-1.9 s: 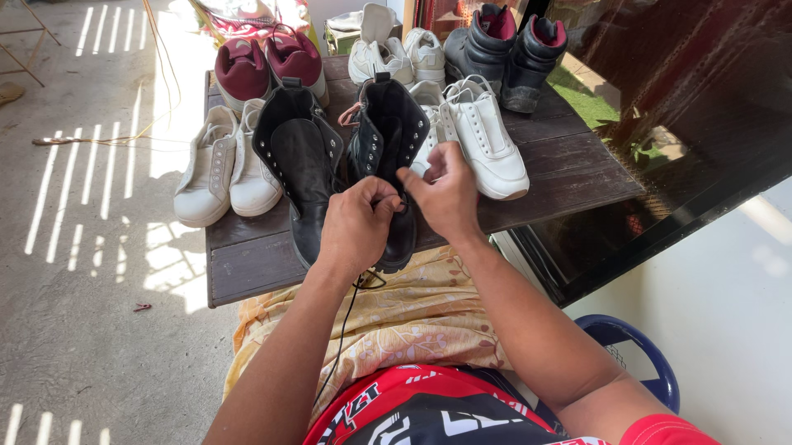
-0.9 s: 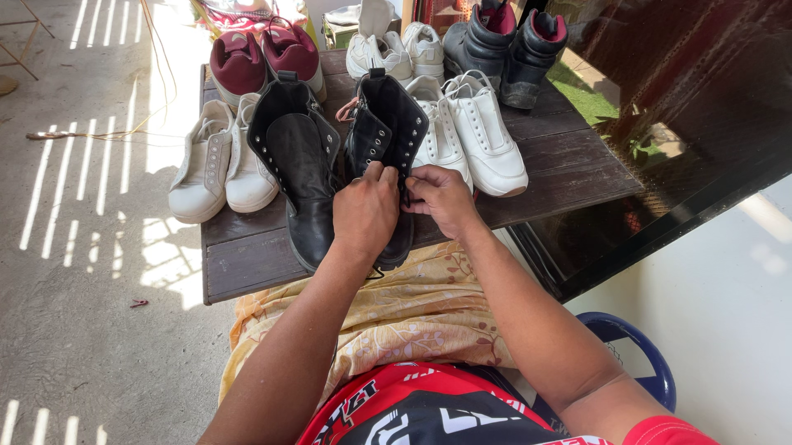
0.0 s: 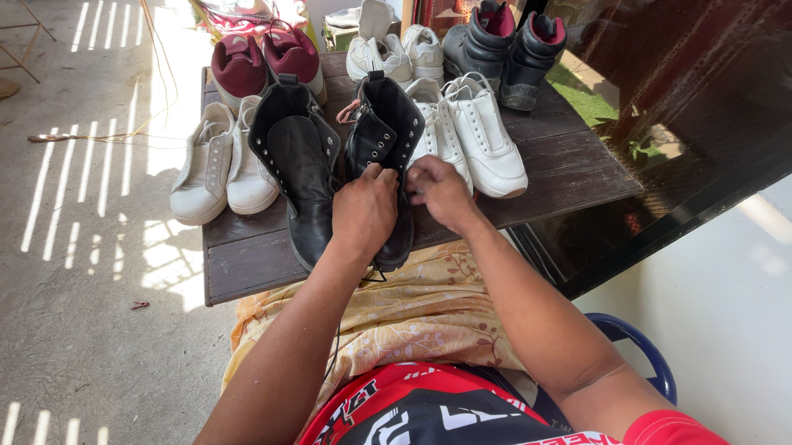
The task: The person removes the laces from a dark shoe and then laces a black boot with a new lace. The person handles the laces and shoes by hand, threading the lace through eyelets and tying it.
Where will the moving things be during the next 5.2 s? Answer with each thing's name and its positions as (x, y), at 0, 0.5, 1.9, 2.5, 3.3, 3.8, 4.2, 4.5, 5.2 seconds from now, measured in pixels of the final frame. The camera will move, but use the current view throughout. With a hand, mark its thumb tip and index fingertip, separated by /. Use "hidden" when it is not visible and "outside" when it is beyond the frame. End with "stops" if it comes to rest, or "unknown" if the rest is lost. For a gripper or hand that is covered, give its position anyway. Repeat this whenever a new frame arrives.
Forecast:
black shoelace: (391, 210) (402, 182) hidden (378, 198) (360, 216) (358, 216) (358, 216) (358, 216) (362, 202)
left hand: (392, 183)/(388, 187) (384, 189)/(379, 192) (386, 184)/(380, 173) (354, 169)/(352, 163) (348, 166)/(351, 169) (348, 166)/(353, 169) (349, 167)/(353, 171) (351, 166)/(354, 169) (361, 174)/(361, 168)
right hand: (415, 169)/(410, 173) (702, 89)/(698, 93) unknown

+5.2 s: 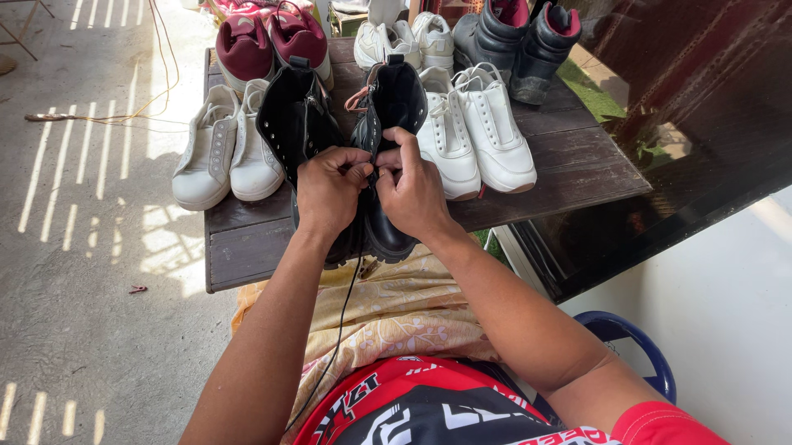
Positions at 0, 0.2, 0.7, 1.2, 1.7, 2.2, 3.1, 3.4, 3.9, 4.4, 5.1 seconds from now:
black leather lace-up boot: (391, 153) (395, 153) (405, 151) (401, 147) (401, 146) (385, 143) (392, 169) (384, 175) (384, 178) (375, 168) (387, 160)
black shoelace: (370, 192) (371, 193) (378, 194) (372, 224) (366, 220) (361, 225) (367, 222) (364, 228) (372, 238) (372, 233) (353, 242)
left hand: (370, 163)/(370, 157) (365, 161)/(368, 155) (372, 155)/(376, 151) (375, 197)/(381, 190) (347, 171)/(355, 170) (361, 183)/(359, 145) (375, 163)/(368, 173) (373, 191)/(355, 204) (367, 243)/(353, 246) (380, 243)/(351, 247) (368, 241)/(352, 253)
right hand: (383, 171)/(389, 133) (380, 176)/(384, 137) (384, 171)/(391, 135) (374, 185)/(381, 175) (353, 223)/(346, 175) (359, 192)/(378, 193) (392, 213)/(393, 184) (398, 232)/(407, 209) (413, 241)/(420, 226) (423, 238)/(411, 237) (438, 215)/(426, 215)

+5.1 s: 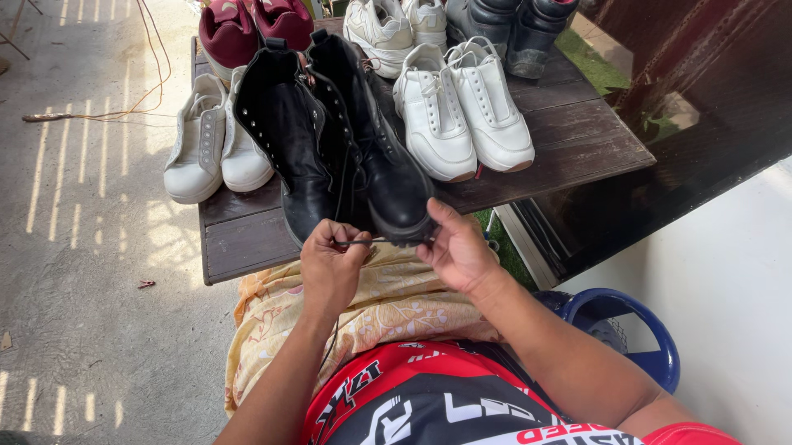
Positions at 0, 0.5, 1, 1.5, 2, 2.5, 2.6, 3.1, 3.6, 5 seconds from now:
black leather lace-up boot: (379, 148) (391, 145) (382, 161) (393, 159) (393, 159) (393, 159) (393, 159) (393, 159) (391, 148) (398, 157)
black shoelace: (349, 235) (332, 179) (325, 182) (373, 220) (388, 249) (462, 228) (461, 228) (464, 222) (406, 219) (499, 141)
left hand: (365, 233)/(348, 246) (266, 213)/(311, 211) (249, 210)/(286, 232) (293, 244)/(290, 242) (343, 270)/(368, 236) (403, 262)/(392, 268) (392, 261)/(381, 268) (372, 255)/(376, 237) (400, 186)/(369, 149) (392, 188)/(369, 157)
right hand: (436, 203)/(424, 204) (455, 192)/(442, 189) (431, 216)/(439, 189) (379, 283)/(363, 275) (387, 325)/(379, 314) (696, 104)/(635, 131) (734, 99)/(671, 128) (637, 100)/(634, 86) (402, 166)/(398, 152) (604, 146)/(598, 148)

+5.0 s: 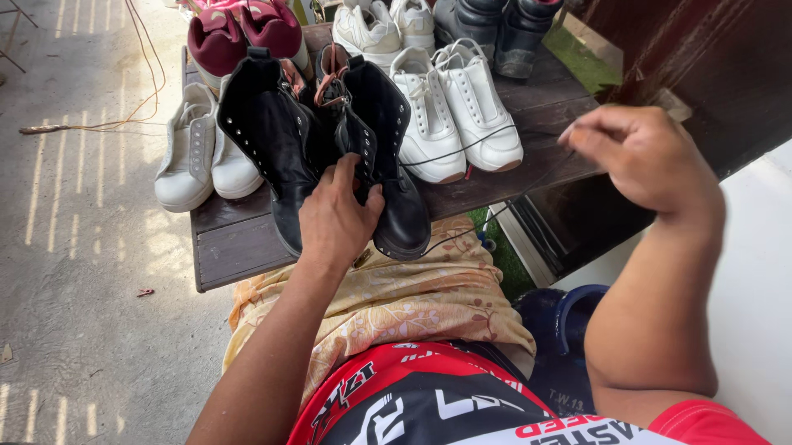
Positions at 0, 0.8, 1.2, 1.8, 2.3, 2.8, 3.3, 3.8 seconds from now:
black shoelace: (483, 138) (442, 151) (434, 158) (404, 175) (377, 185) (399, 239) (391, 250) (385, 244)
left hand: (378, 189)/(354, 159) (364, 210)/(365, 202) (368, 207)/(363, 193) (402, 182)/(399, 178) (269, 251)/(304, 241) (309, 227)/(307, 226) (399, 199)/(401, 198) (395, 183)/(391, 174)
right hand: (585, 140)/(580, 142) (509, 147)/(492, 137) (492, 139)/(478, 152) (403, 186)/(411, 158) (394, 188)/(428, 140) (434, 168)/(417, 158) (428, 162)/(404, 149) (408, 167)/(404, 168)

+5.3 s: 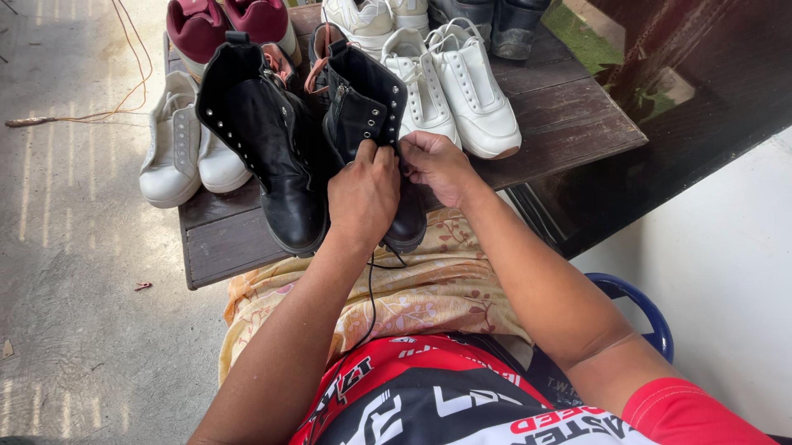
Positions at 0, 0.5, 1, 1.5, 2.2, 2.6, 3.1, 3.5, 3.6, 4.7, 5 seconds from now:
black shoelace: (384, 222) (440, 141) (373, 186) (377, 164) (374, 165) (364, 170) (361, 175) (330, 160) (302, 164) (388, 170) (390, 167)
left hand: (393, 161)/(386, 167) (374, 186)/(358, 167) (367, 195)/(354, 179) (341, 179)/(337, 174) (371, 170)/(351, 151) (362, 173)/(350, 152) (354, 170)/(354, 169) (225, 150)/(239, 155) (83, 159)/(105, 160) (391, 145)/(383, 147) (376, 147)/(377, 131)
right hand: (405, 140)/(399, 148) outside (402, 163)/(407, 157) (459, 138)/(456, 148) (383, 161)/(380, 154) (370, 166)/(371, 164) (364, 167)/(369, 165) (375, 180)/(373, 165) (374, 188)/(372, 174) (401, 154)/(398, 146) (400, 151)/(404, 142)

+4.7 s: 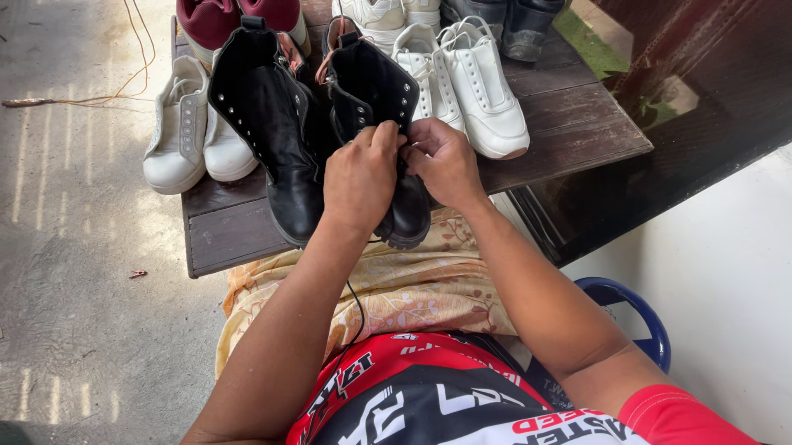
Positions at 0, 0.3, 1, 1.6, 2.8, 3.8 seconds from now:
black shoelace: (394, 167) (395, 164) (394, 164) (396, 164) (472, 124) (384, 154)
left hand: (398, 141)/(390, 144) (383, 143)/(385, 127) (394, 137)/(389, 128) (396, 134)/(382, 131) (391, 176)/(396, 147) (380, 161)/(365, 144)
right hand: (407, 151)/(404, 143) (406, 148)/(410, 140) (402, 150)/(403, 140) (403, 158)/(401, 138) outside/(771, 28) (395, 143)/(396, 132)

